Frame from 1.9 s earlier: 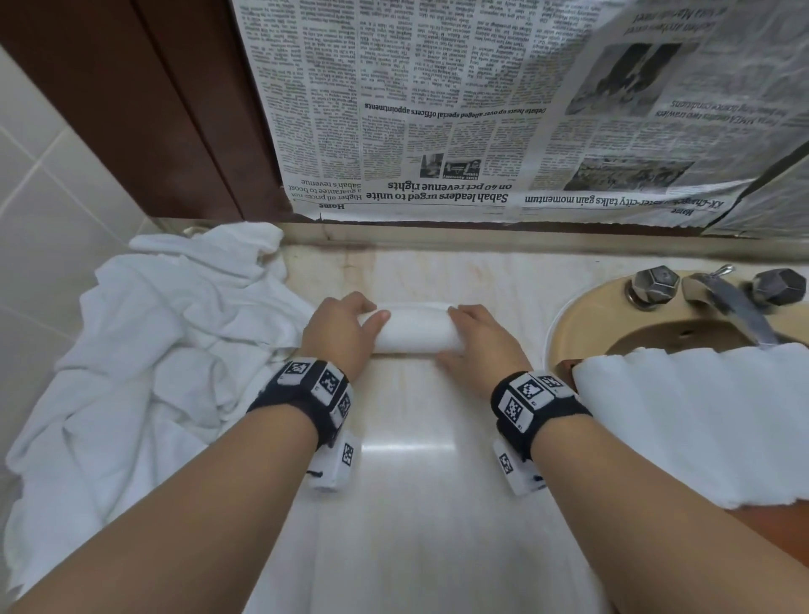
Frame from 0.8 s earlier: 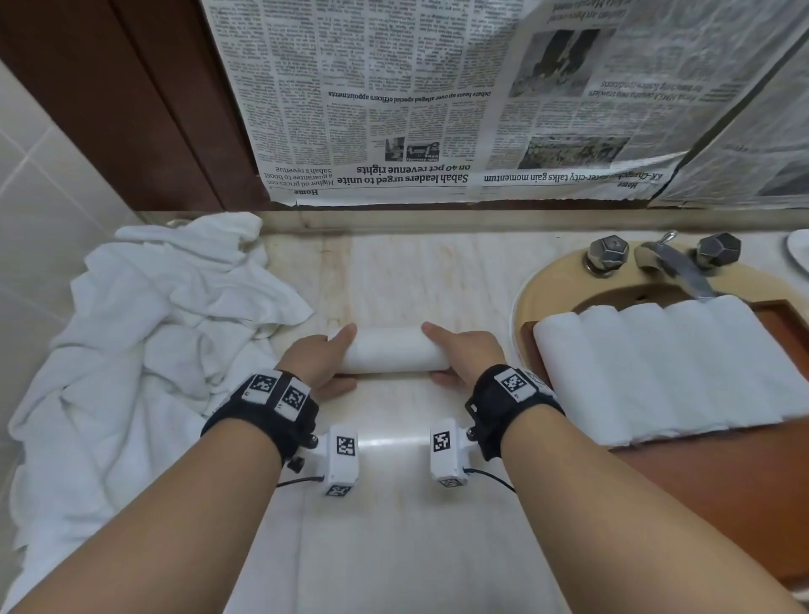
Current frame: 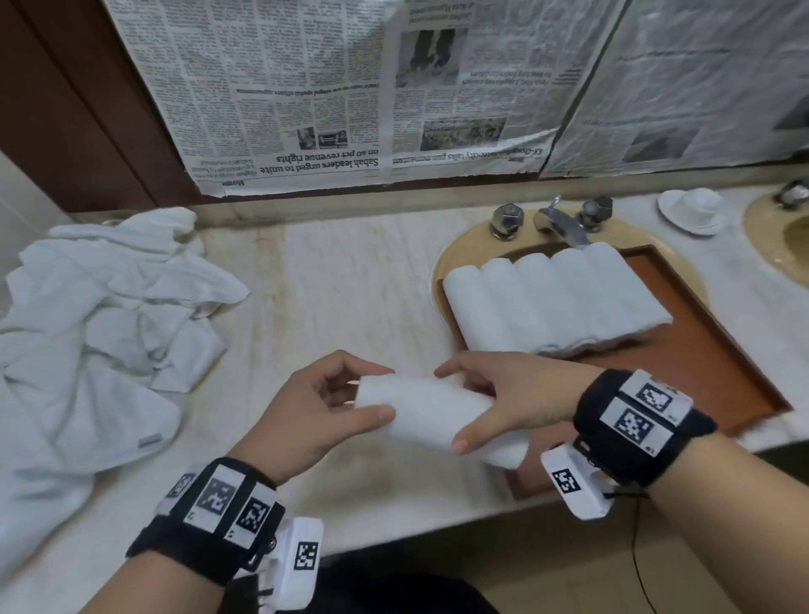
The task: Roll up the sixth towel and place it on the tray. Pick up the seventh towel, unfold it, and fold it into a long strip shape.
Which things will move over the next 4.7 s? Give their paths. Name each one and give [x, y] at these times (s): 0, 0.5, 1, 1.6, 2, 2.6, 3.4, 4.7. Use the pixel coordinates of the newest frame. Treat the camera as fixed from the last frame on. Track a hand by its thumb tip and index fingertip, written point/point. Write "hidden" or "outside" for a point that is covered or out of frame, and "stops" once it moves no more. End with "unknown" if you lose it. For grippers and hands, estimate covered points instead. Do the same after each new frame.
white hand towel: [436, 415] [557, 404] [566, 383] [553, 381] [555, 387] [541, 386] [548, 385] hidden
white hand towel: [78, 399] [78, 399] [78, 399] [78, 399] [78, 399] [78, 399] [78, 399] [132, 385]
left hand: [387, 415]/[383, 382] [523, 401]/[506, 386] [527, 421]/[524, 366] [505, 418]/[499, 361] [524, 424]/[486, 365] [367, 399]/[358, 393] [301, 405]/[296, 404] [41, 410]/[26, 416]
right hand: [454, 444]/[437, 374] [591, 386]/[580, 376] [592, 360]/[588, 356] [585, 358]/[594, 349] [579, 359]/[600, 338] [558, 344]/[584, 346] [543, 371]/[598, 368] [66, 322]/[53, 314]

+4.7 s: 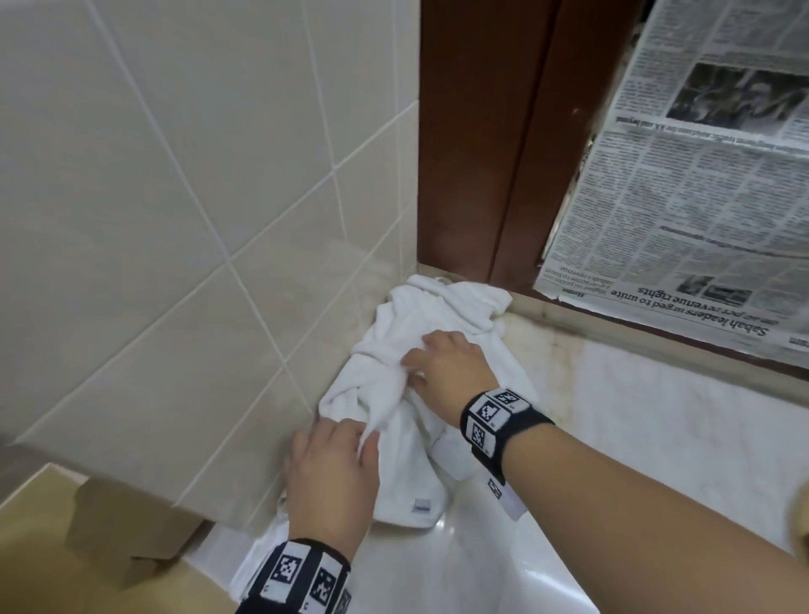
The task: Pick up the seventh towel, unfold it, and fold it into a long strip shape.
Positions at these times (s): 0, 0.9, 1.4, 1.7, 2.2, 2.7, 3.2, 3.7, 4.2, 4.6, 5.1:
white hand towel: [394, 424] [596, 281] outside outside outside outside outside outside outside outside [583, 541]
left hand: [370, 443]/[360, 443] [632, 500]/[553, 409] outside unknown

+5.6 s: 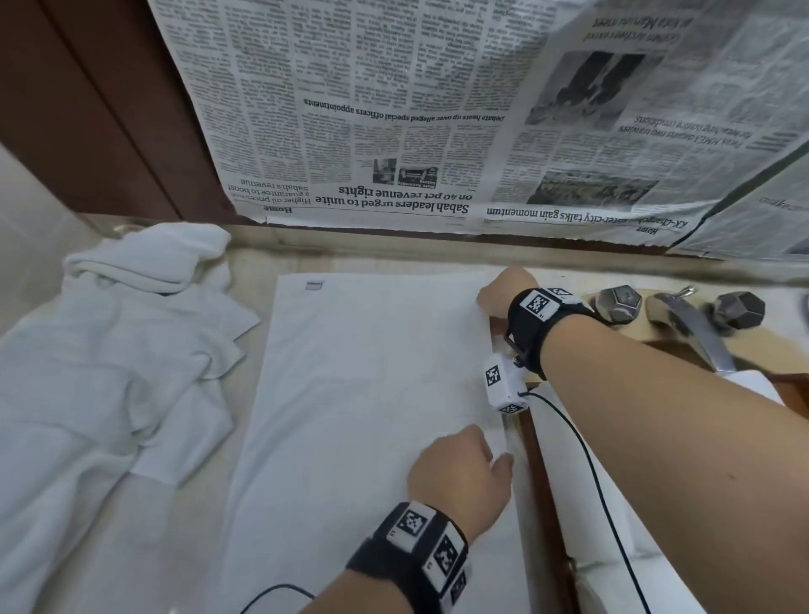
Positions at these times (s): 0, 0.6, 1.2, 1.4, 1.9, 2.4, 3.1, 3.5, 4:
white hand towel: [373, 443] [351, 453] [351, 469] [339, 473] [324, 533] [316, 563] [317, 528] [309, 529] [308, 528]
left hand: [509, 450]/[488, 457] [420, 449]/[413, 470] [328, 483]/[316, 504] [350, 539]/[333, 568] outside outside outside outside outside
right hand: [488, 295]/[493, 308] [435, 266]/[426, 274] [320, 309]/[318, 298] [323, 311]/[317, 289] [322, 310]/[315, 286] [331, 316]/[330, 296] [325, 295]/[328, 275] [323, 293]/[329, 284] [317, 276]/[332, 272]

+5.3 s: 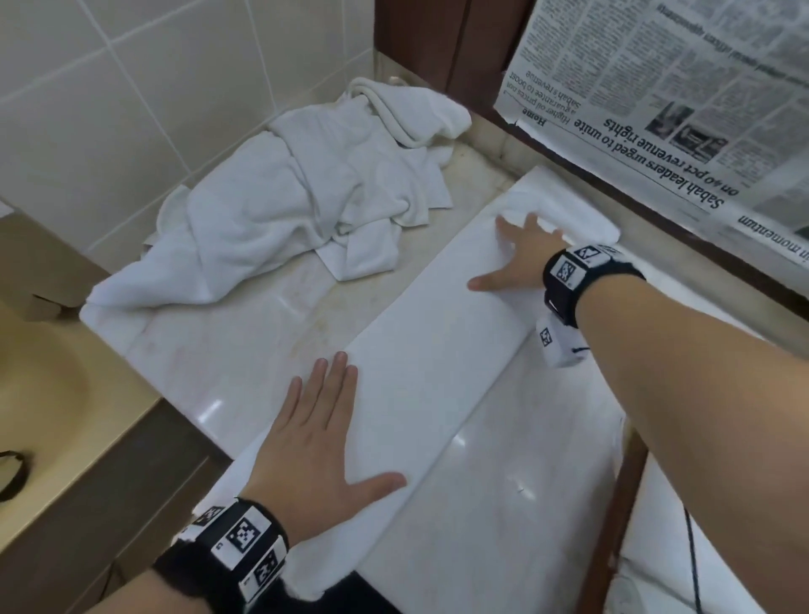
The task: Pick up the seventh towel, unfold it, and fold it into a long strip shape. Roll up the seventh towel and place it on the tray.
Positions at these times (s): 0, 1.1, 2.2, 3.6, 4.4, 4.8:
white hand towel: [423, 354] [443, 338] [428, 367] [435, 366] [435, 359] [436, 356]
left hand: [401, 475]/[350, 368] [313, 501]/[338, 445] [279, 511]/[299, 484] [286, 475]/[290, 467] [302, 485]/[307, 476] [307, 471]/[304, 467]
right hand: [467, 284]/[507, 217] [372, 528]/[397, 458] [334, 570]/[362, 502] [344, 538]/[351, 539] [338, 531]/[337, 511] [353, 519]/[357, 510]

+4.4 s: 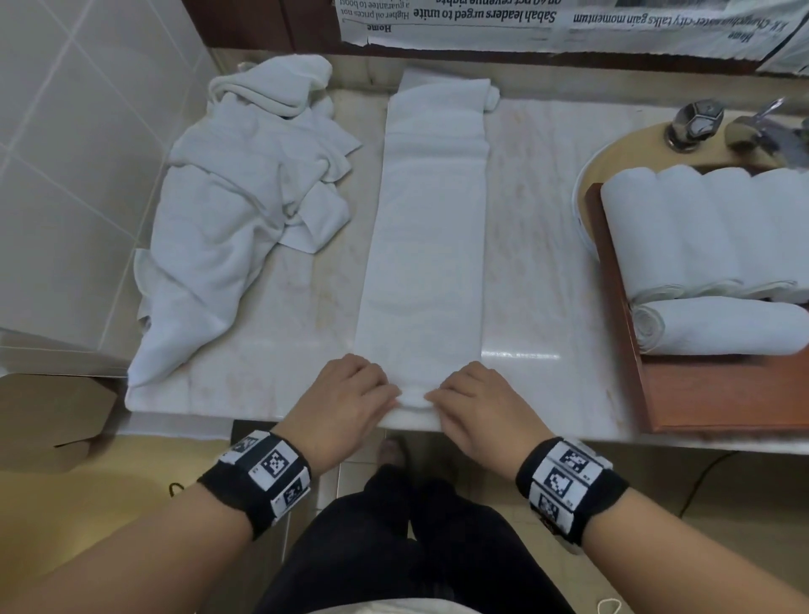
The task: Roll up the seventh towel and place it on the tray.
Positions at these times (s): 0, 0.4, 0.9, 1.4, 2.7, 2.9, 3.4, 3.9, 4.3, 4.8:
white hand towel: [427, 253] [427, 251] [427, 240] [429, 231] [432, 207] [433, 205] [432, 199] [433, 187] [434, 179] [432, 166]
left hand: [393, 402]/[392, 396] [389, 393]/[386, 390] [404, 354]/[394, 360] [395, 353]/[390, 345] [404, 314]/[389, 297] [398, 316]/[393, 286] [408, 260]/[406, 260] [413, 267]/[397, 254] [415, 237]/[404, 229] [412, 209]/[402, 215]
right hand: [439, 410]/[429, 402] [443, 397]/[442, 392] [446, 364]/[437, 358] [459, 354]/[446, 347] [471, 323]/[456, 295] [452, 295]/[448, 288] [466, 303]/[451, 280] [470, 271]/[456, 251] [469, 266]/[459, 236] [472, 248]/[458, 217]

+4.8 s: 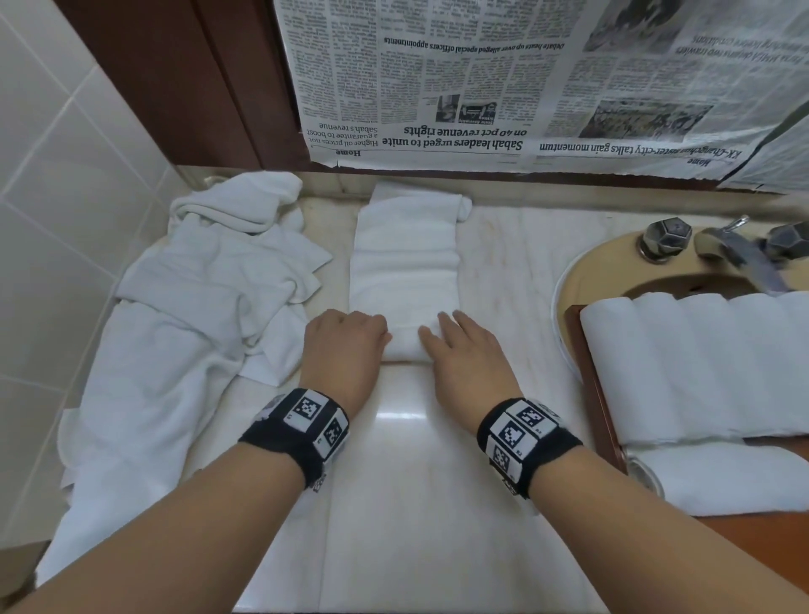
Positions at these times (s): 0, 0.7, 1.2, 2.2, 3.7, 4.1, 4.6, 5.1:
white hand towel: [404, 291] [411, 337] [407, 365] [406, 337] [398, 273] [400, 305] [410, 330] [414, 311]
left hand: [384, 338]/[373, 343] [391, 411]/[380, 383] [379, 417]/[364, 409] [377, 376]/[363, 375] [375, 272]/[355, 279] [410, 341]/[371, 330] [382, 322]/[360, 322] [390, 320]/[366, 297]
right hand: [450, 377]/[433, 341] [442, 413]/[438, 391] [439, 442]/[449, 415] [452, 393]/[438, 358] [415, 304]/[425, 274] [432, 335]/[436, 305] [445, 326]/[448, 308] [441, 306]/[442, 287]

